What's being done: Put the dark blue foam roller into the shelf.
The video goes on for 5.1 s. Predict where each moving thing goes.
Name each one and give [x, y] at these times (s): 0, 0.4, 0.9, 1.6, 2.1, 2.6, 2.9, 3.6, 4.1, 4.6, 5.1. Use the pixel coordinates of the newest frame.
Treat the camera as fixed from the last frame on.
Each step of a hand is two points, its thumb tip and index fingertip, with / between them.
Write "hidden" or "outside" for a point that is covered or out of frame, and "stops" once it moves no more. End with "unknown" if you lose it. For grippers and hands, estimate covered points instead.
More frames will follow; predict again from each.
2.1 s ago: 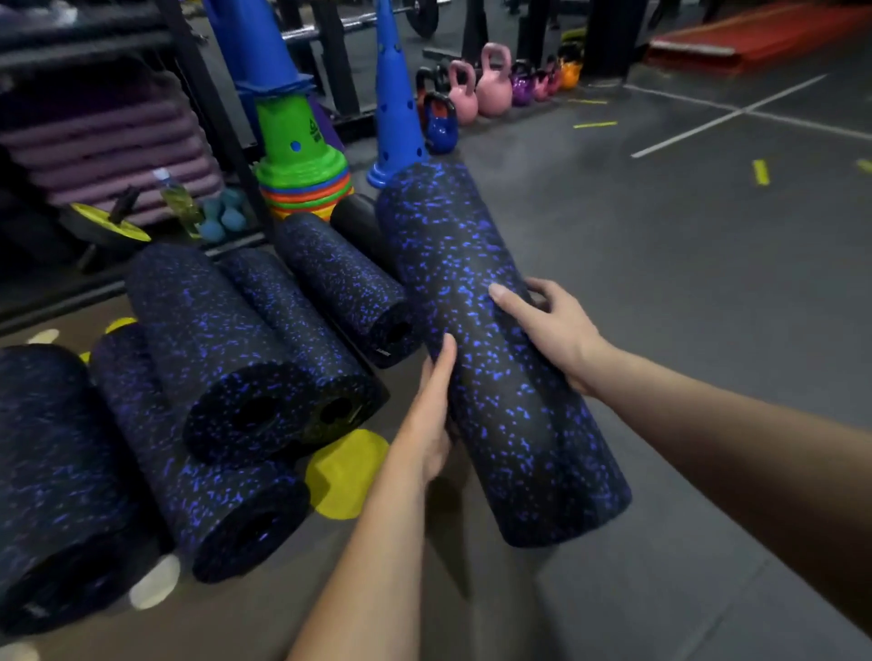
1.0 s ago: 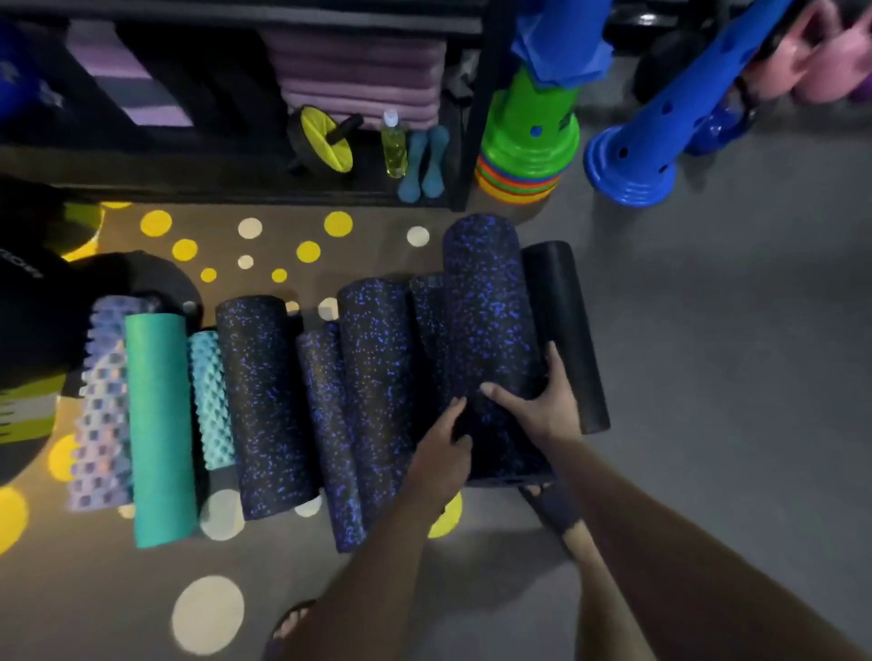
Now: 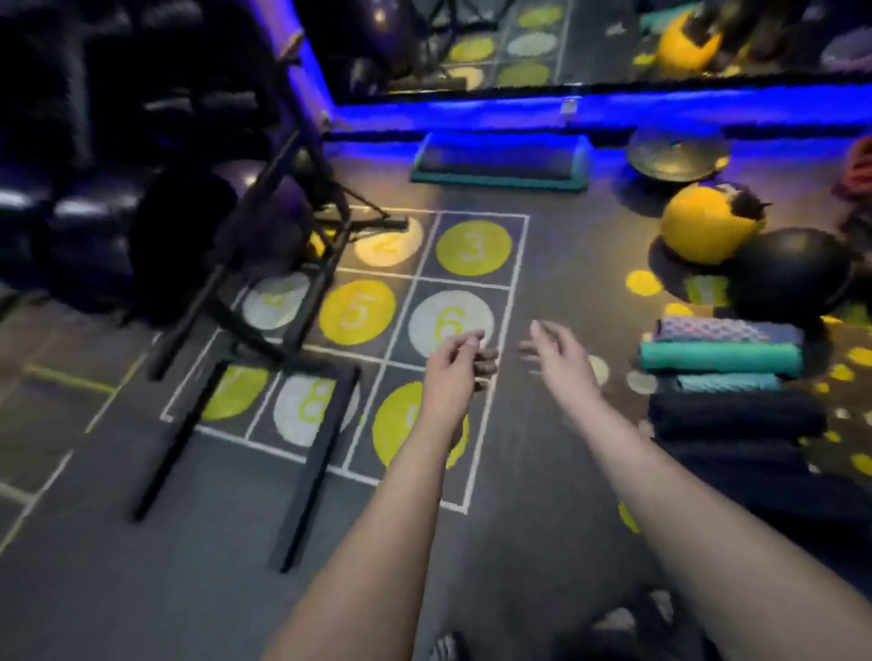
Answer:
dark blue speckled foam roller: [812, 580] [812, 580] [812, 580] [812, 580] [812, 580] [812, 580] [812, 580] [812, 580] [812, 580] [829, 585] [838, 574]
left hand: [473, 343]/[488, 338] [235, 471]/[247, 463] [530, 388]/[542, 395] outside outside unknown
right hand: [526, 329]/[532, 331] [296, 412]/[300, 415] [620, 390]/[599, 406] outside outside outside outside outside outside [825, 589]/[801, 616] [849, 557]/[810, 583]

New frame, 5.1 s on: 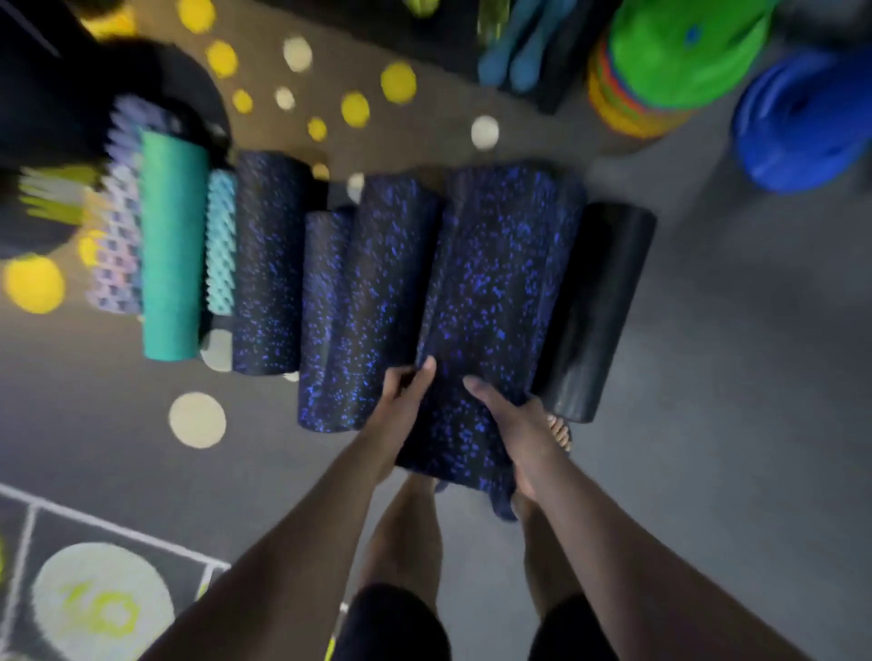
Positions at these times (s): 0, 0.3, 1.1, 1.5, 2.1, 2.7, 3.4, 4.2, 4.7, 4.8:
dark blue speckled foam roller: [484, 327] outside hidden hidden hidden hidden hidden hidden hidden hidden
dark blue speckled foam roller: [379, 300] [379, 300] [379, 300] [379, 300] [379, 300] [379, 300] [379, 300] [382, 277] outside outside
right hand: [462, 383]/[492, 388] [496, 201]/[504, 273] unknown

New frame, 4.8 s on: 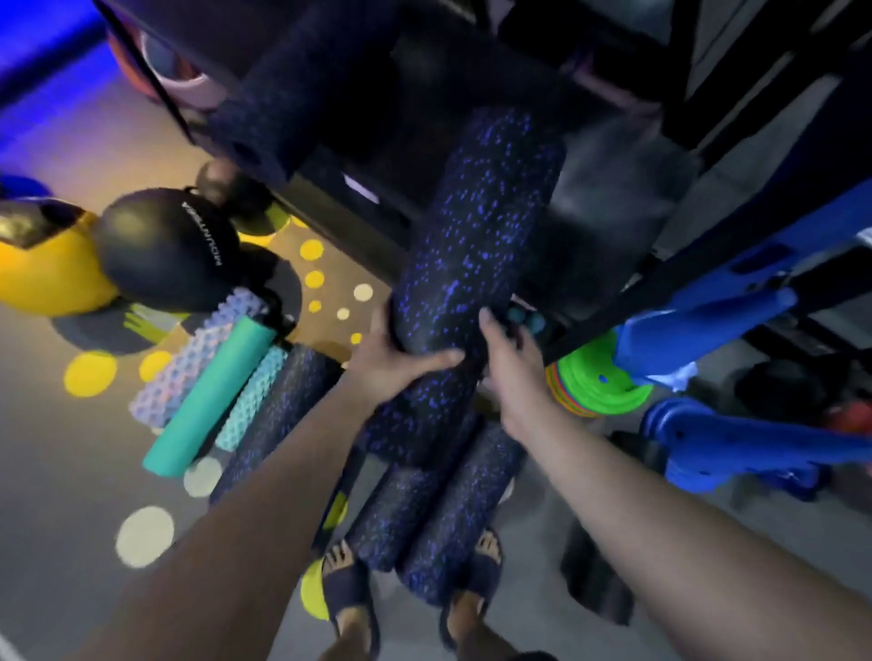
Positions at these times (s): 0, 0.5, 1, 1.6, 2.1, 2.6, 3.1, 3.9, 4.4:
dark blue speckled foam roller: [463, 279] [562, 209] [300, 42] stops
dark blue speckled foam roller: [402, 507] [402, 507] [402, 507] [422, 463] [389, 477] [381, 409] [528, 187] [412, 99] [412, 99]
left hand: [460, 360]/[399, 294] [506, 294]/[489, 299] [478, 356]/[480, 336] [390, 485]/[380, 483] [380, 490]/[365, 504] [355, 424]/[351, 424] [512, 172]/[482, 184] [456, 241]/[452, 229] [456, 480]/[460, 487]
right hand: [476, 303]/[485, 311] [555, 290]/[578, 294] [559, 354]/[561, 352] [413, 480]/[425, 498] [387, 483]/[413, 484] [385, 405]/[422, 379] [548, 207]/[570, 211] [555, 262]/[559, 278] [501, 514]/[517, 527]

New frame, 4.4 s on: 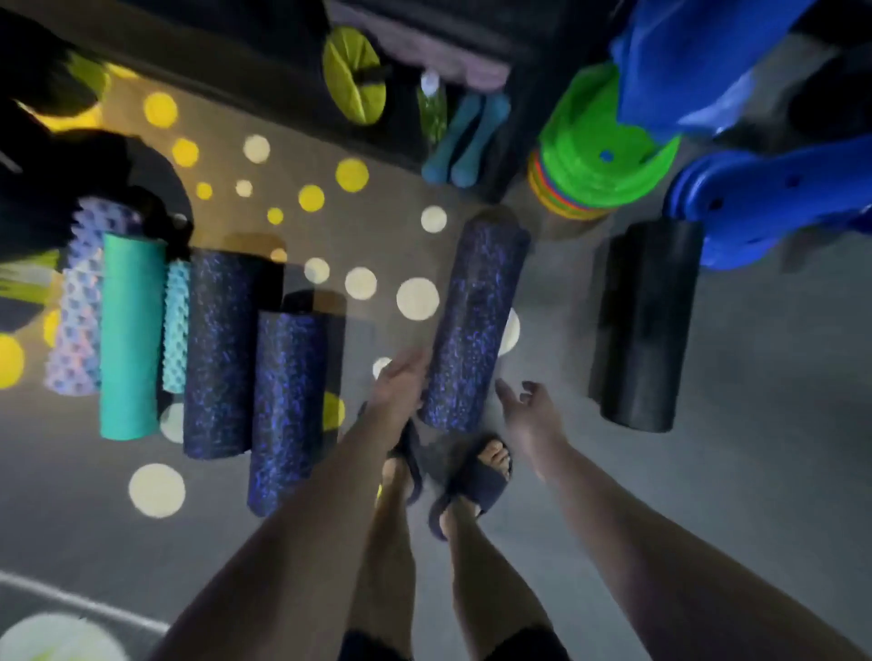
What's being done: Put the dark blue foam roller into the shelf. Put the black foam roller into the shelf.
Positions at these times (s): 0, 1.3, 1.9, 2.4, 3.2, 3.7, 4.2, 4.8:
dark blue speckled foam roller: [474, 324] hidden outside outside stops
black foam roller: [651, 324] [651, 324] [651, 324] [651, 324] [651, 324] [651, 324] [663, 344] hidden

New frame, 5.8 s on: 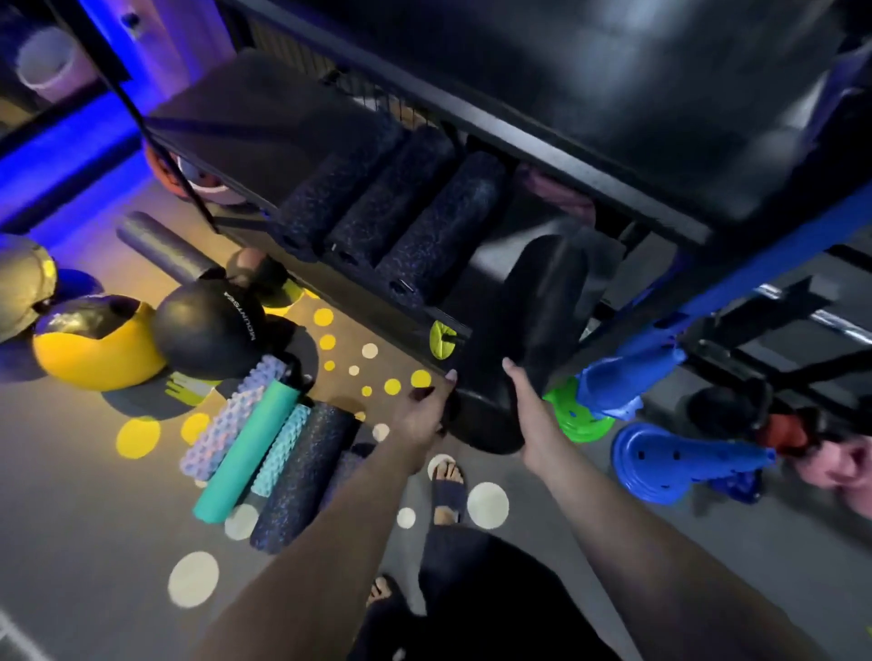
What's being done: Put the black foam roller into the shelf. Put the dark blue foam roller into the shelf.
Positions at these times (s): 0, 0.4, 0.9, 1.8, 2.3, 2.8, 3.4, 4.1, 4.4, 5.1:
black foam roller: [518, 341] [510, 255] [505, 247] stops
dark blue speckled foam roller: [347, 470] [347, 470] [347, 470] [347, 470] [335, 533] [331, 394] [443, 308] [445, 233] [454, 224] [454, 224]
left hand: [459, 374]/[453, 390] [462, 305]/[468, 304] [409, 357]/[413, 351] [268, 547]/[274, 546] [297, 533]/[305, 561] [252, 421]/[244, 434] [410, 332]/[374, 296] [406, 223]/[405, 234] [385, 289]/[381, 288] [252, 472]/[258, 472]
right hand: [502, 359]/[502, 385] [498, 273]/[521, 306] [491, 342]/[485, 355] [307, 537]/[342, 543] [310, 552]/[342, 552] [299, 418]/[313, 430] [430, 311]/[448, 323] [473, 250]/[480, 270] [469, 287]/[482, 286] [330, 434]/[333, 440]

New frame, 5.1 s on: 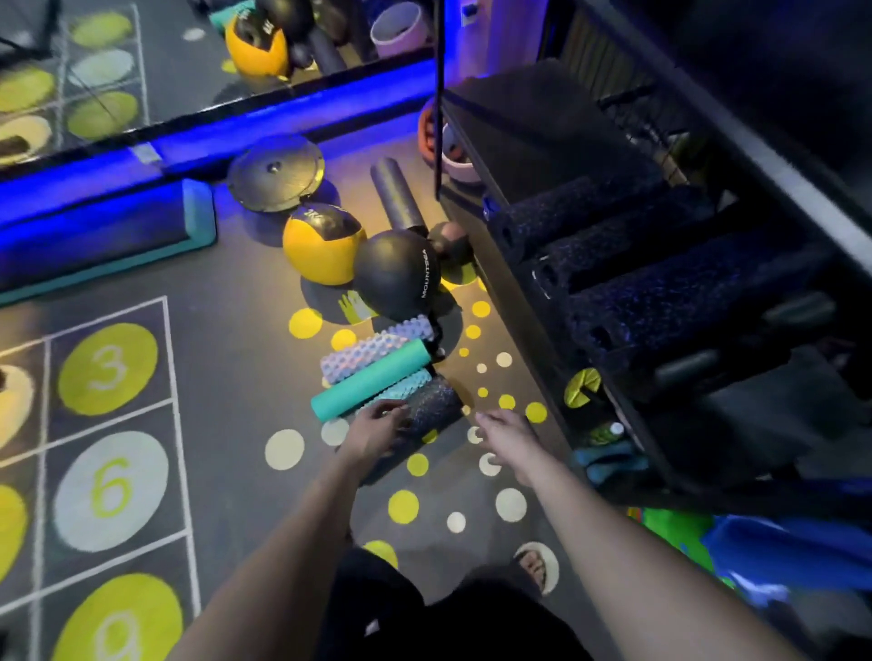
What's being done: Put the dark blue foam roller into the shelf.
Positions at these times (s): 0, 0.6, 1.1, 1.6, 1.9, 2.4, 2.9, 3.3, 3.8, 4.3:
dark blue speckled foam roller: [422, 413] [422, 413] [408, 426] [423, 315] [500, 235] [634, 217] [630, 243] [630, 243] [630, 243] hidden
left hand: [406, 407]/[408, 410] [333, 390]/[339, 397] [375, 426]/[369, 429] [381, 313]/[376, 325] [456, 243]/[459, 222] [640, 171]/[628, 166] [588, 208]/[587, 214] [450, 262]/[460, 257] [328, 262]/[333, 261] [303, 319]/[305, 317]
right hand: [476, 417]/[473, 423] [355, 409]/[350, 424] [375, 431]/[393, 449] [402, 324]/[415, 340] [492, 227]/[510, 242] [672, 200]/[673, 229] [653, 245]/[634, 277] [524, 296]/[520, 314] [413, 324]/[413, 337] [324, 349]/[326, 363]

